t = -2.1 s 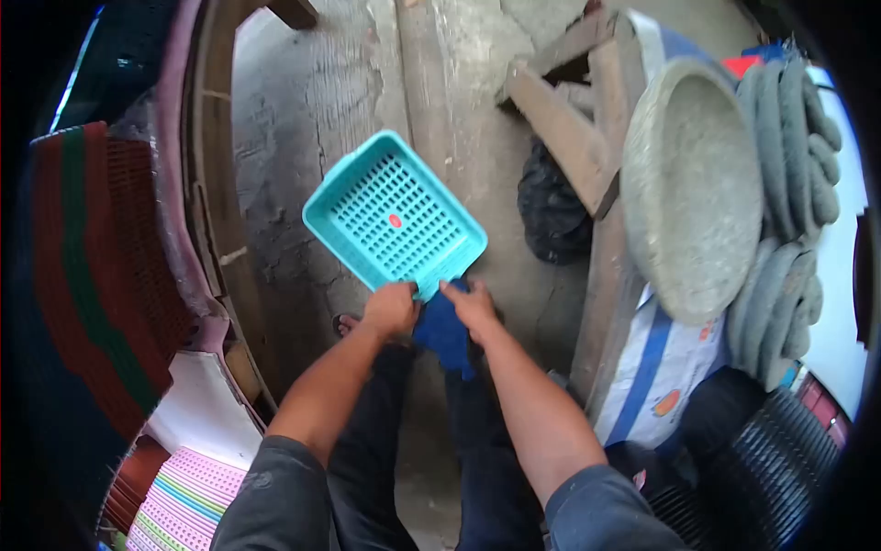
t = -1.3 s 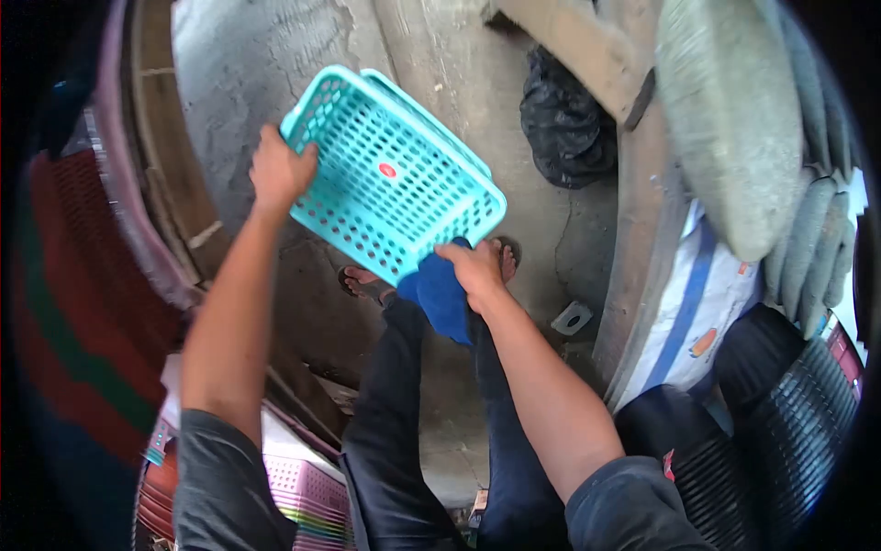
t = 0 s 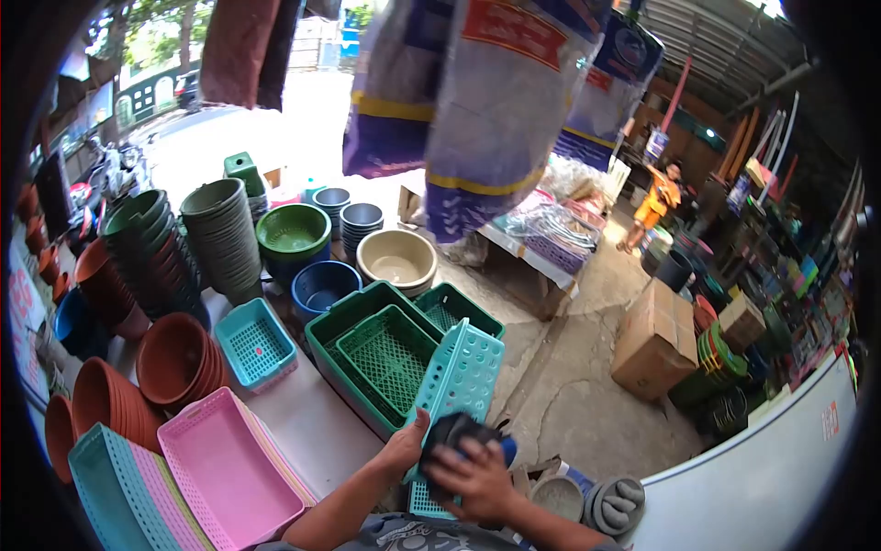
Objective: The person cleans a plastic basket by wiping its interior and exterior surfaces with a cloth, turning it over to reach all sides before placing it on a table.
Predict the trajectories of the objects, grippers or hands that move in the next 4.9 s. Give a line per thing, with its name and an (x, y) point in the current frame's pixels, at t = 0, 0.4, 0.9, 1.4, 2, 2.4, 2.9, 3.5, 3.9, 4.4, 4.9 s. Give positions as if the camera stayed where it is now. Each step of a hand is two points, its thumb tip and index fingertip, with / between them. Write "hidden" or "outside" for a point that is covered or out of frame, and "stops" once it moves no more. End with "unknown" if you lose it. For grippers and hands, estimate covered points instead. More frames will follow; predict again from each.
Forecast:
turquoise perforated plastic basket: (456, 393) (425, 409) (415, 409) (428, 431) (434, 434) (449, 451) (452, 427) (478, 398) (457, 410) (466, 422) (489, 394)
blue and dark gray cloth: (461, 449) (447, 431) (424, 439) (481, 392) (463, 431) (460, 412) (476, 413) (512, 374) (509, 393) (528, 410) (525, 389)
left hand: (423, 407)/(446, 424) (414, 422)/(426, 406) (402, 407)/(409, 382) (413, 406)/(438, 395) (403, 395)/(442, 405) (401, 385)/(438, 388) (416, 378)/(448, 388) (450, 441)/(451, 418) (443, 435)/(438, 426) (427, 451)/(430, 442) (450, 415)/(453, 412)
right hand: (449, 488)/(439, 459) (444, 463)/(434, 439) (423, 466)/(416, 437) (471, 404)/(475, 371) (452, 458)/(442, 437) (456, 449)/(450, 427) (471, 420)/(467, 394) (481, 410)/(480, 391) (500, 376)/(503, 357) (523, 366)/(510, 360) (510, 404)/(527, 370)

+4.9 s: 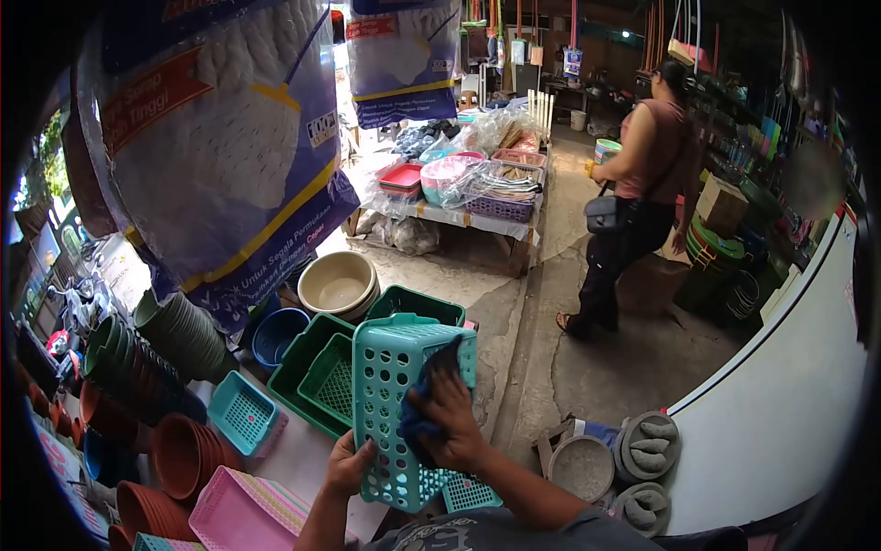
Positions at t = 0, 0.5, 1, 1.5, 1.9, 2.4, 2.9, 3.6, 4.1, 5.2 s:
turquoise perforated plastic basket: (410, 410) (418, 410) (416, 389) (416, 379) (415, 380) (409, 399) (431, 414) (452, 399) (461, 421) (443, 437)
blue and dark gray cloth: (432, 401) (481, 367) (491, 392) (501, 402) (498, 415) (525, 426) (497, 440) (441, 477) (438, 453) (486, 392)
left hand: (373, 444)/(380, 438) (375, 435)/(388, 433) (370, 427)/(387, 426) (375, 420)/(391, 419) (374, 419)/(390, 419) (367, 435)/(376, 430) (407, 467)/(411, 460) (400, 408)/(375, 378) (428, 422)/(385, 382) (448, 412)/(409, 362)
right hand: (426, 420)/(422, 382) (457, 390)/(463, 356) (478, 416)/(478, 395) (490, 427)/(486, 407) (499, 418)/(494, 404) (548, 403)/(534, 410) (502, 477)/(499, 427) (437, 502)/(446, 482) (429, 451)/(418, 440) (482, 398)/(462, 376)

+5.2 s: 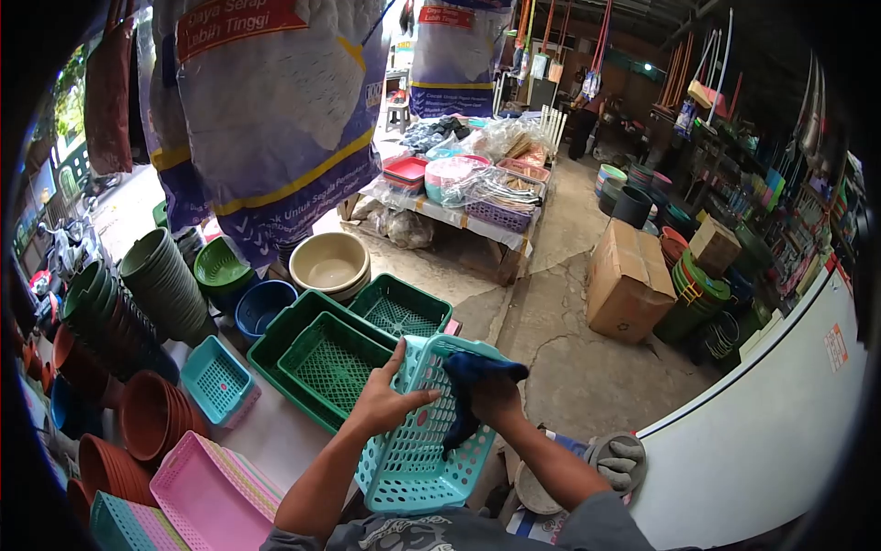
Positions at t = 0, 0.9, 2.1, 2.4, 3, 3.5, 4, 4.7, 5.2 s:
turquoise perforated plastic basket: (429, 424) (451, 395) (457, 413) (444, 400) (434, 376) (425, 379) (405, 398) (318, 390) (203, 393)
blue and dark gray cloth: (472, 387) (450, 438) (448, 373) (443, 383) (421, 415) (410, 428) (405, 456) (454, 487) (310, 485)
left hand: (439, 399)/(404, 347) (431, 392)/(391, 333) (414, 410)/(385, 369) (400, 403)/(371, 362) (392, 401)/(359, 360) (390, 410)/(346, 363) (377, 406)/(331, 364) (278, 401)/(245, 378) (169, 396)/(149, 386)
right hand: (468, 393)/(451, 368) (429, 456)/(434, 447) (430, 394)/(445, 370) (433, 414)/(442, 384) (432, 438)/(440, 406) (429, 440)/(427, 420) (413, 473)/(398, 451) (452, 472)/(437, 464) (286, 448)/(286, 458)

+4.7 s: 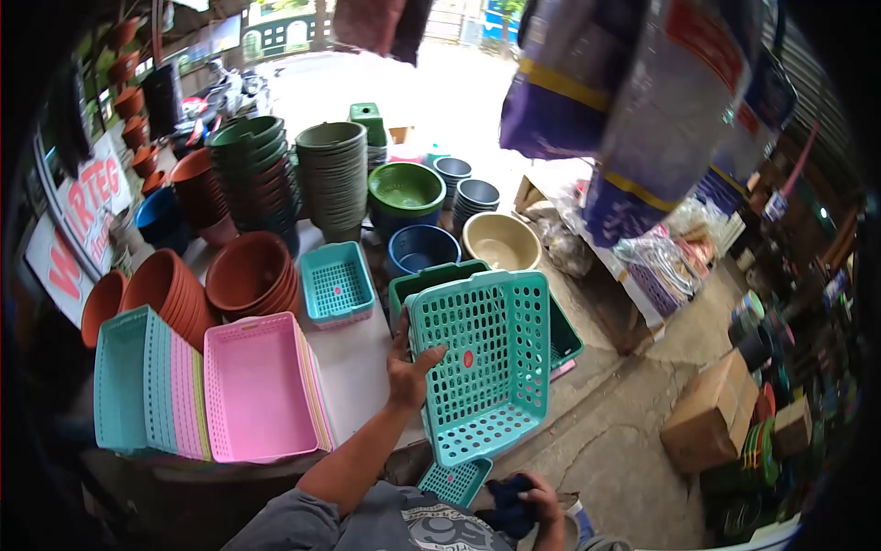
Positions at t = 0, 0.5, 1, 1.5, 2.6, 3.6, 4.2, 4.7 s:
turquoise perforated plastic basket: (479, 364) (363, 302) (339, 266) (336, 271) (340, 288) stops
blue and dark gray cloth: (511, 506) (387, 432) (342, 338) (333, 330) (442, 504) (424, 509) (422, 504) (431, 508)
left hand: (438, 353)/(409, 311) (312, 281)/(289, 256) (320, 284)/(296, 262) (322, 307)/(311, 290) (439, 476)/(442, 479) (475, 457)/(480, 450) (471, 451)/(473, 444) (479, 455)/(483, 442)
right hand: (520, 492)/(511, 478) (391, 389)/(381, 395) (354, 303)/(345, 304) (336, 302)/(333, 308) (459, 470)/(449, 476) (442, 507)/(438, 513) (440, 505)/(436, 510) (449, 507)/(447, 508)

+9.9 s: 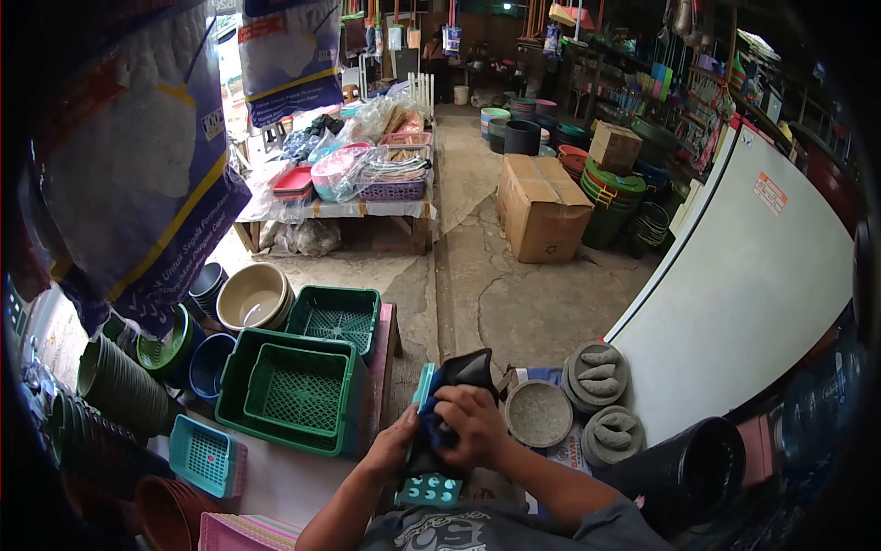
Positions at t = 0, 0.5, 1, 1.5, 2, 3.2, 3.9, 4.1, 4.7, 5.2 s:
turquoise perforated plastic basket: (434, 438) (442, 439) (465, 422) (451, 443) (451, 439) (451, 410) (440, 400) (439, 406) (435, 385) (428, 383)
blue and dark gray cloth: (453, 408) (452, 422) (482, 411) (461, 441) (457, 438) (458, 418) (474, 413) (505, 371) (454, 413) (473, 408)
left hand: (408, 413)/(428, 404) (406, 407)/(431, 406) (419, 417)/(450, 421) (420, 407)/(449, 411) (419, 408)/(449, 411) (411, 410)/(411, 392) (390, 400)/(394, 382) (387, 413)/(393, 388) (367, 406)/(380, 381) (359, 389)/(376, 370)
right hand: (437, 447)/(435, 415) (445, 420)/(445, 386) (459, 437)/(457, 408) (452, 472)/(446, 448) (453, 459)/(449, 436) (439, 449)/(449, 422) (459, 439)/(474, 412) (480, 392)/(497, 365) (434, 448)/(444, 406) (460, 434)/(473, 399)

